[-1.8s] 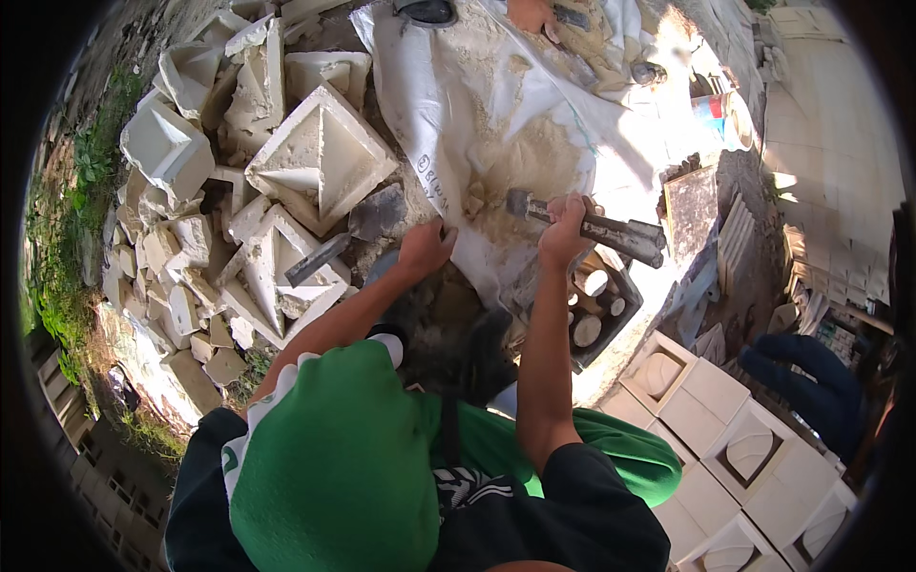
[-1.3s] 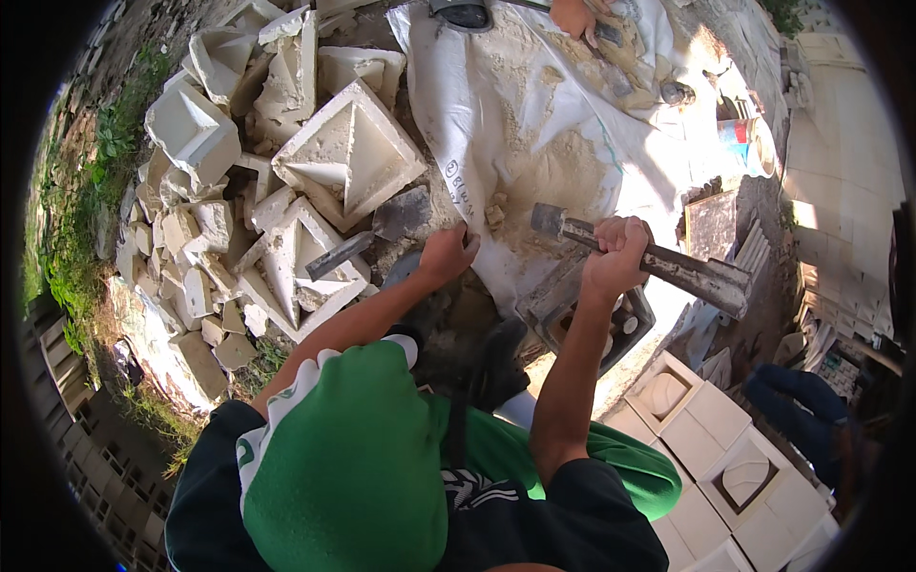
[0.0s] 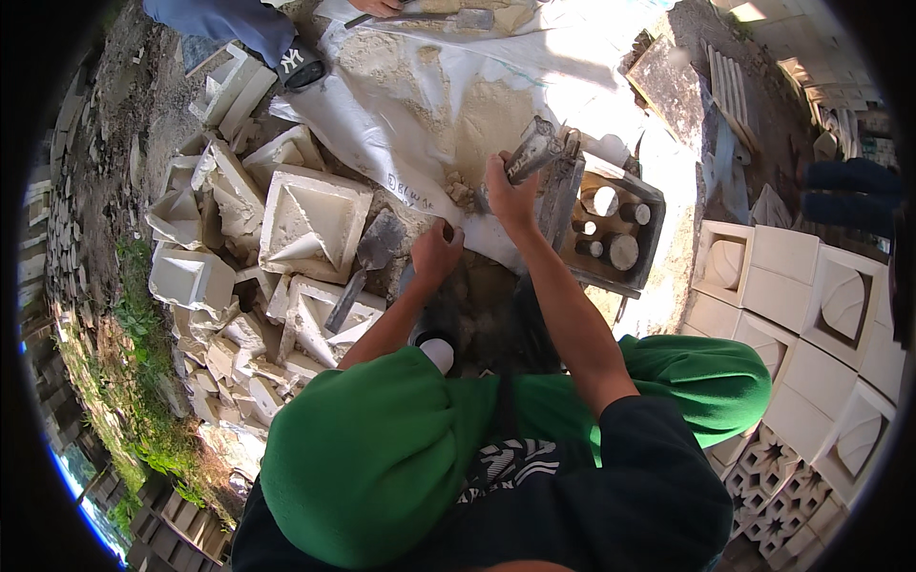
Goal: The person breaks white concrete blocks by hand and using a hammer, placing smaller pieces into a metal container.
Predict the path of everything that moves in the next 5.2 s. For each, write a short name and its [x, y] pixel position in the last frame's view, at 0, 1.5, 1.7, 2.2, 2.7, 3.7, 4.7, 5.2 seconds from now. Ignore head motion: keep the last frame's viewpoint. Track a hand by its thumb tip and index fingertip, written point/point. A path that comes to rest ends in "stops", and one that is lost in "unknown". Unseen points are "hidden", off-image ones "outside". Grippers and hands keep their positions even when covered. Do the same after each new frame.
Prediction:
metal pipe-handled hammer: [520, 163] [528, 150] [535, 168] [544, 170] [549, 192] [546, 149] [549, 140] [534, 138]
left hand: [459, 225]/[447, 231] [451, 213]/[437, 222] [446, 209]/[437, 220] [434, 214]/[434, 227] stops
right hand: [488, 158]/[487, 169] [500, 134]/[507, 157] [500, 151]/[505, 174] [515, 144]/[528, 171] [521, 164]/[527, 190] [514, 120]/[533, 148] [524, 113]/[535, 137] [513, 112]/[522, 137]

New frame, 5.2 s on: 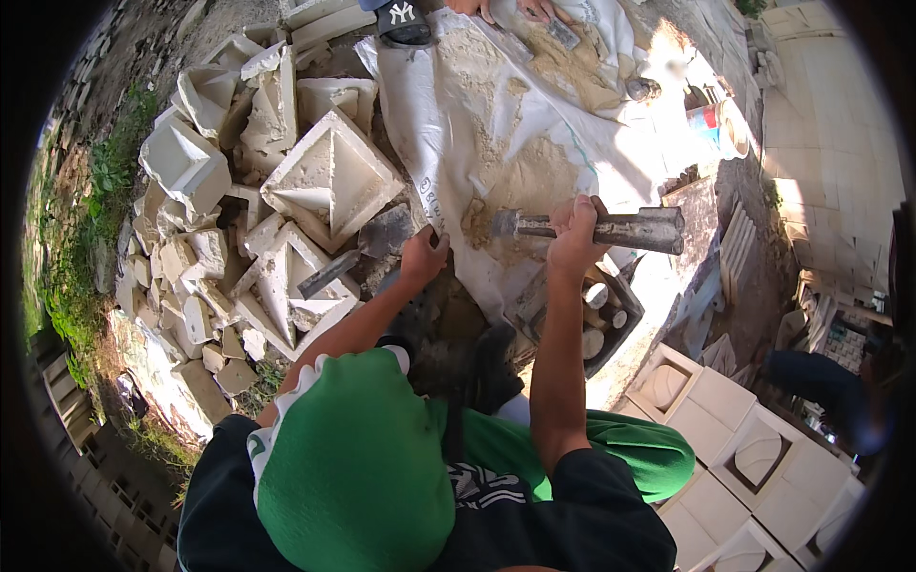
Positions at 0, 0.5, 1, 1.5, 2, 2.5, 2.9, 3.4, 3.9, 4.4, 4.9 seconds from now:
metal pipe-handled hammer: [587, 227] [611, 222] [578, 228] [574, 215] [574, 211] [596, 231] [563, 228] [568, 221] [569, 228] [584, 236] [576, 242]
right hand: [582, 197]/[578, 221] [608, 189]/[605, 215] [574, 200]/[576, 224] [563, 189]/[567, 211] [555, 185]/[558, 210] [572, 200]/[579, 228] [542, 202]/[548, 227] [545, 194]/[553, 221] [549, 202]/[553, 227] [572, 206]/[576, 230] [560, 210]/[564, 237]

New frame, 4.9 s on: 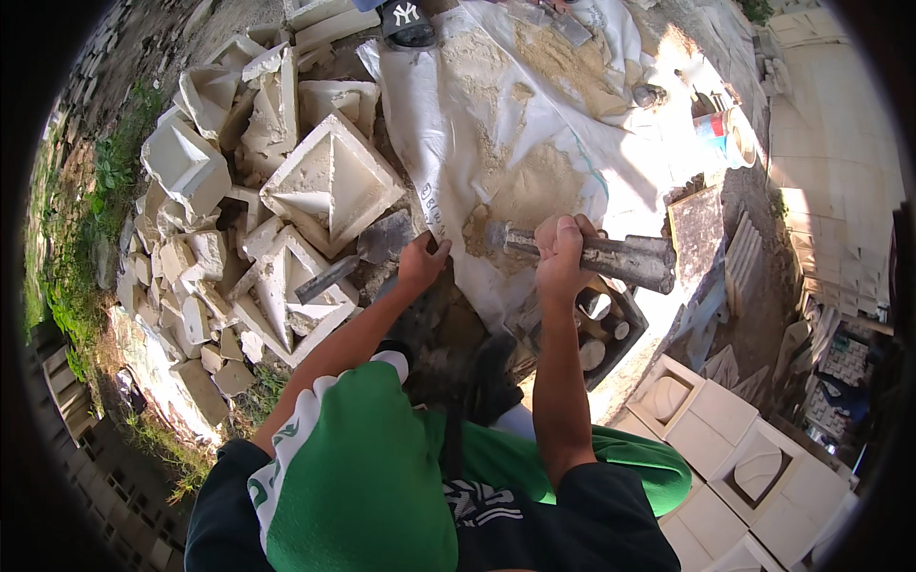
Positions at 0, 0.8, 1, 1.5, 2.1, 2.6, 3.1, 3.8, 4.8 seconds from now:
metal pipe-handled hammer: [578, 252] [531, 213] [587, 216] [587, 208] [602, 233] [591, 236] [592, 234] [562, 224] [578, 238]
left hand: [449, 242]/[439, 252] [446, 242]/[435, 251] [405, 251]/[394, 236] [419, 167]/[400, 150] [452, 243]/[438, 241] [464, 256]/[458, 252] [455, 251]/[449, 249] [453, 233]/[439, 232] [444, 238]/[433, 235]
right hand: [562, 218]/[565, 246] [507, 200]/[509, 221] [558, 192]/[552, 216] [560, 187]/[557, 214] [588, 202]/[583, 220] [581, 204]/[583, 230] [579, 200]/[583, 230] [550, 200]/[545, 216] [573, 212]/[571, 234]

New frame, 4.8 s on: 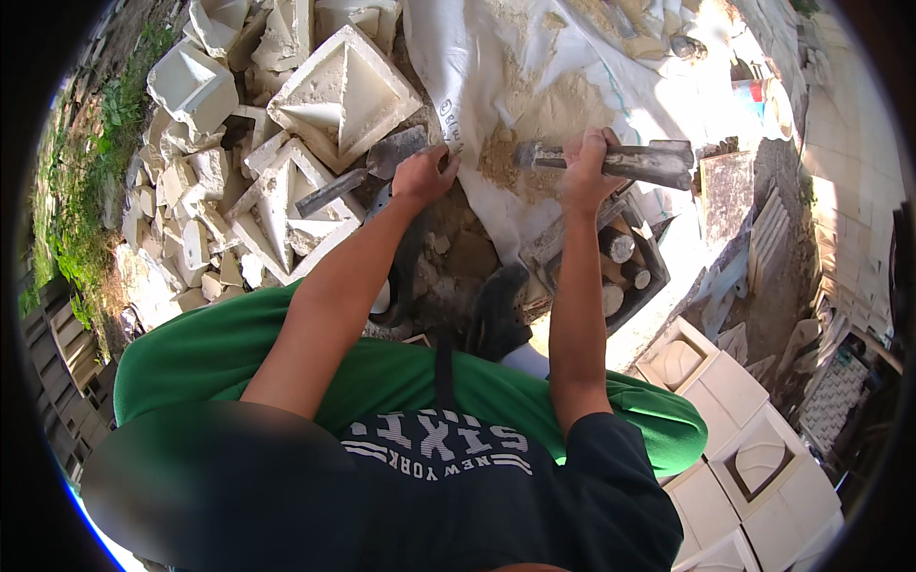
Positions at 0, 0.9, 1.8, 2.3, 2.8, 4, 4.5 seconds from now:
metal pipe-handled hammer: [603, 160] [605, 156] [612, 152] [610, 156] [595, 160] [575, 152] [581, 155]
right hand: [598, 131]/[595, 155] [585, 124]/[585, 152] [590, 118]/[592, 148] [586, 124]/[583, 152] [571, 126]/[574, 156] [547, 128]/[546, 149] [547, 127]/[551, 152]

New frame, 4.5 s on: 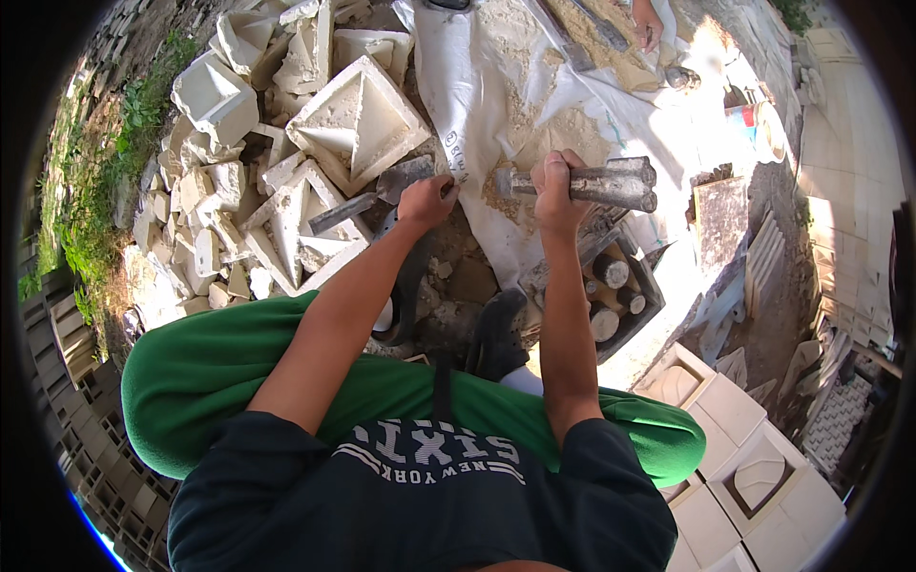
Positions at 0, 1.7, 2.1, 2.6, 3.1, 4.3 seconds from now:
metal pipe-handled hammer: [575, 183] [564, 193] [619, 211] [581, 200] [561, 185] [562, 162]
right hand: [545, 158]/[548, 180] [549, 172]/[550, 189] [616, 183]/[614, 193] [576, 174]/[579, 195] [552, 166]/[554, 186] [549, 140]/[552, 162]

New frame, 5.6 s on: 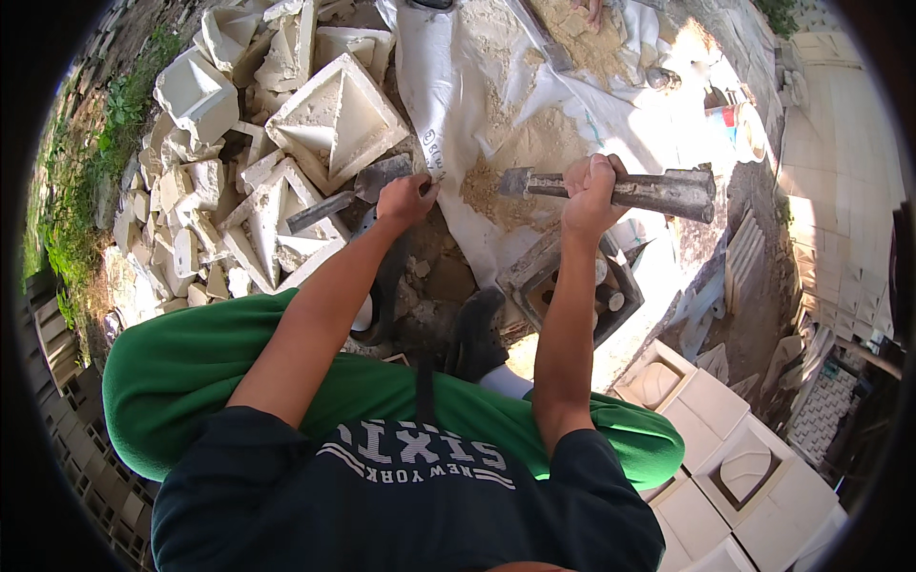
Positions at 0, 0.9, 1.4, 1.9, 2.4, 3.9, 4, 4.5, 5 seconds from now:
metal pipe-handled hammer: [604, 187] [562, 180] [555, 173] [542, 168] [544, 167] [530, 244] [543, 256] [546, 238] [567, 231]
left hand: [439, 189]/[429, 190] [440, 189]/[431, 187] [441, 189]/[432, 187] [443, 191]/[433, 187] [443, 192]/[432, 190] [422, 214]/[414, 196] stops
right hand: [591, 158]/[590, 179] [552, 157]/[555, 176] [543, 153]/[547, 175] [522, 149]/[524, 169] [524, 145]/[524, 164] [597, 242]/[591, 275] [602, 251]/[597, 283] [582, 206]/[582, 235] [615, 196]/[609, 219]

